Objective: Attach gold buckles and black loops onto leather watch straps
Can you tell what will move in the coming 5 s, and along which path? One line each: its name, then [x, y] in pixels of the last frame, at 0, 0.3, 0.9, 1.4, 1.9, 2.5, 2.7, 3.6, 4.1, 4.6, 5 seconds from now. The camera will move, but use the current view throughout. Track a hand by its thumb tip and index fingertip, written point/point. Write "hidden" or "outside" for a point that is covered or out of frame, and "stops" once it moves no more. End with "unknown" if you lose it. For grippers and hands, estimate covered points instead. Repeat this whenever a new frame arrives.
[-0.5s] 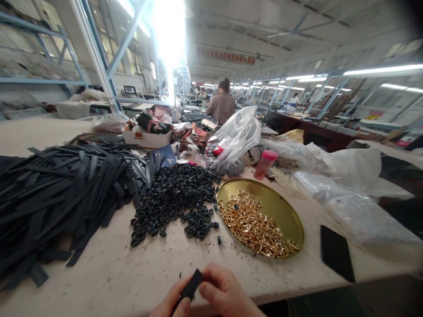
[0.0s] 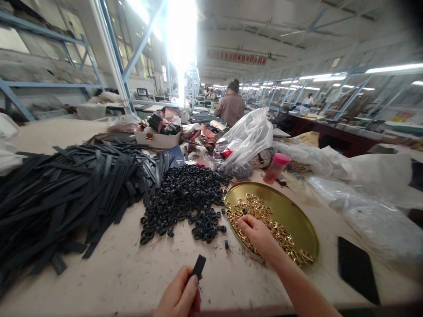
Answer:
dark leather watch strap: [197, 270] [197, 279] [190, 304] [196, 316] outside [203, 307] [202, 310] outside [200, 292] [196, 300] outside
gold buckle: [238, 220] [206, 301] [200, 296] [202, 301] [200, 312] outside outside hidden hidden hidden hidden
small black loop: [227, 245] [227, 245] [227, 245] [227, 245] [227, 245] [227, 245] [227, 245] [227, 245] [225, 241] [208, 286] [203, 307]
left hand: [203, 273]/[202, 282] [208, 285]/[202, 293] [189, 312]/outside outside outside outside outside outside [202, 289]/[200, 299] [201, 299]/[200, 311] outside
right hand: [237, 223]/[238, 233] [209, 282]/[214, 302] [207, 294]/[203, 299] [203, 303]/[202, 297] [205, 307]/[205, 308] [199, 314]/[199, 315] [201, 314]/outside outside [222, 244]/[221, 247] [210, 280]/[202, 279] [206, 312]/[200, 299]

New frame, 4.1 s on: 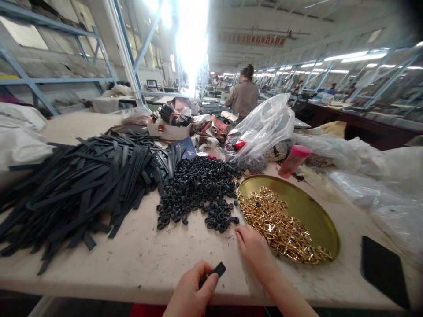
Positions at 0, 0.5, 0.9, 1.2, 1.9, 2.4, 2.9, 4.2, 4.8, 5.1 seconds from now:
dark leather watch strap: [214, 274] [211, 278] [207, 302] [205, 298] [201, 295] outside outside outside outside outside
gold buckle: hidden hidden hidden hidden [209, 284] [226, 299] outside outside outside outside
small black loop: [237, 230] [223, 275] [217, 297] [217, 288] [212, 290] hidden hidden hidden hidden hidden
left hand: [217, 271]/[214, 280] [215, 280]/[214, 290] [220, 297]/[218, 311] [217, 293]/[220, 303] [211, 292]/[205, 290] outside outside outside outside outside
right hand: [235, 232]/[233, 235] [225, 264]/[216, 262] [222, 292]/[214, 280] [222, 285]/[215, 284] [216, 288]/[211, 289] [222, 311]/[224, 316] outside outside outside outside

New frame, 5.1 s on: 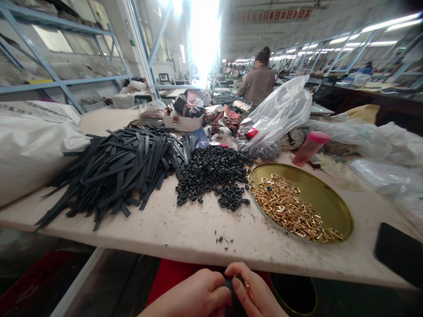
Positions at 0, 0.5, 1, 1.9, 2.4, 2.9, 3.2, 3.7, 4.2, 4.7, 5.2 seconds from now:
dark leather watch strap: [227, 285] [210, 244] [210, 233] [204, 232] [200, 231] stops
dark leather watch strap: hidden hidden hidden hidden [149, 180] [205, 232] [211, 234] [213, 237] [225, 232] [225, 230] [223, 239]
gold buckle: [248, 287] [224, 242] [222, 226] [225, 224] stops
small black loop: hidden [245, 201] [245, 201] [245, 201] [245, 201] [245, 201] [244, 201] [246, 205] [243, 203] [235, 224] [227, 234]
left hand: [229, 298]/[231, 312] [210, 249]/[208, 262] [207, 227]/[206, 243] [152, 173]/[151, 170] [146, 190]/[148, 189] [208, 226]/[203, 237] [214, 227]/[213, 236] [216, 239]/[221, 233] [223, 235]/[224, 242] [223, 233]/[228, 236] [221, 239]/[224, 246]
right hand: [233, 283]/[225, 283] [211, 237]/[206, 238] [211, 220]/[205, 218] unknown

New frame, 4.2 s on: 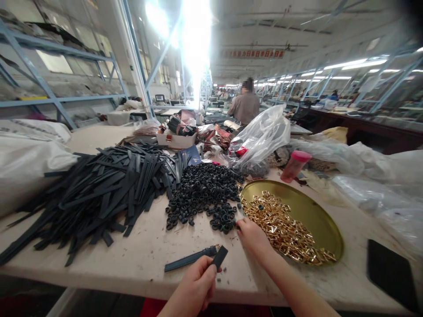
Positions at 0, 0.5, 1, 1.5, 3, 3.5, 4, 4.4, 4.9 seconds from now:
dark leather watch strap: [217, 262] [217, 260] [216, 271] [220, 285] [224, 275] [222, 275] [219, 275] [217, 274] [211, 268]
gold buckle: hidden hidden hidden hidden hidden hidden [240, 212] [221, 285] [221, 265]
small black loop: [237, 225] [227, 252] [219, 264] [223, 281] hidden hidden hidden hidden hidden
left hand: [215, 266]/[217, 275] [215, 263]/[221, 267] [213, 271]/[217, 279] [222, 287]/[225, 300] [220, 290]/[220, 263] unknown
right hand: [241, 230]/[237, 228] [229, 250]/[226, 248] [221, 264]/[220, 262] [225, 277]/[221, 275] [218, 286]/[213, 281] [248, 203]/[248, 204] [243, 213]/[243, 219] [221, 298]/[225, 297] [227, 260]/[222, 275]

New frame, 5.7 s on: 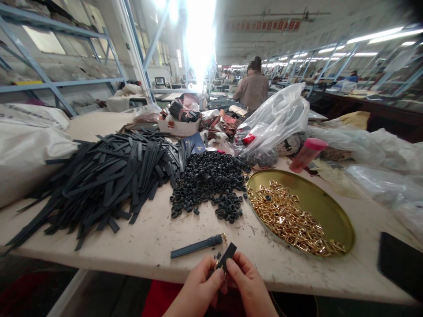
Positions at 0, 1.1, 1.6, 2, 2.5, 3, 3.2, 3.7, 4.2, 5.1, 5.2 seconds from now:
dark leather watch strap: [226, 257] [229, 279] [226, 280] [223, 262] [217, 252] [217, 270] [219, 277] [220, 273] [221, 283] [217, 277] [215, 278]
gold buckle: [219, 266] [222, 292] hidden hidden hidden hidden hidden hidden hidden hidden hidden
small black loop: hidden hidden hidden hidden [239, 217] [227, 266] [229, 270] [227, 266] [227, 280] [225, 276] [225, 277]
left hand: [227, 267]/[221, 277] [225, 288]/[218, 295] [224, 286]/[214, 295] [223, 266]/[224, 265] [220, 251]/[217, 260] [221, 270]/[220, 280] [223, 276]/[221, 287] [221, 275]/[221, 286] [221, 283]/[218, 292] [220, 275]/[215, 270] [221, 276]/[215, 277]
right hand: [225, 261]/[222, 265] [222, 293]/[224, 286] [223, 282]/[231, 284] [233, 241]/[230, 243] [242, 219]/[236, 220] [231, 266]/[219, 261] [232, 267]/[219, 265] [234, 263]/[230, 263] [233, 279]/[235, 285] [232, 263]/[226, 271] [228, 270]/[222, 271]

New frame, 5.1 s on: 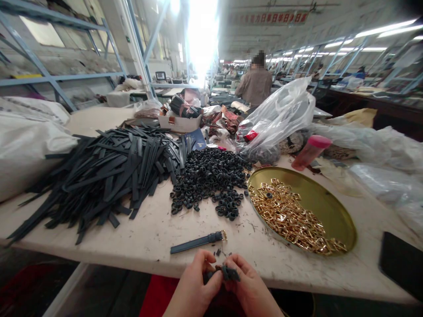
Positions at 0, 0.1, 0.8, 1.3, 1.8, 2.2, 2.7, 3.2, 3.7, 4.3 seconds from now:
dark leather watch strap: [217, 274] [215, 274] [230, 290] outside outside outside [227, 315] [230, 307] outside outside
gold buckle: hidden hidden [250, 285] [250, 299] [251, 315] hidden hidden hidden hidden hidden
left hand: [220, 272]/[215, 267] [221, 273]/[214, 274] [234, 303]/[228, 294] outside outside outside outside [223, 316]/outside outside outside
right hand: [232, 260]/[225, 267] [228, 267]/[222, 268] [234, 283]/[236, 278] outside [235, 316]/outside outside [234, 312]/outside [236, 309]/[230, 305] outside outside

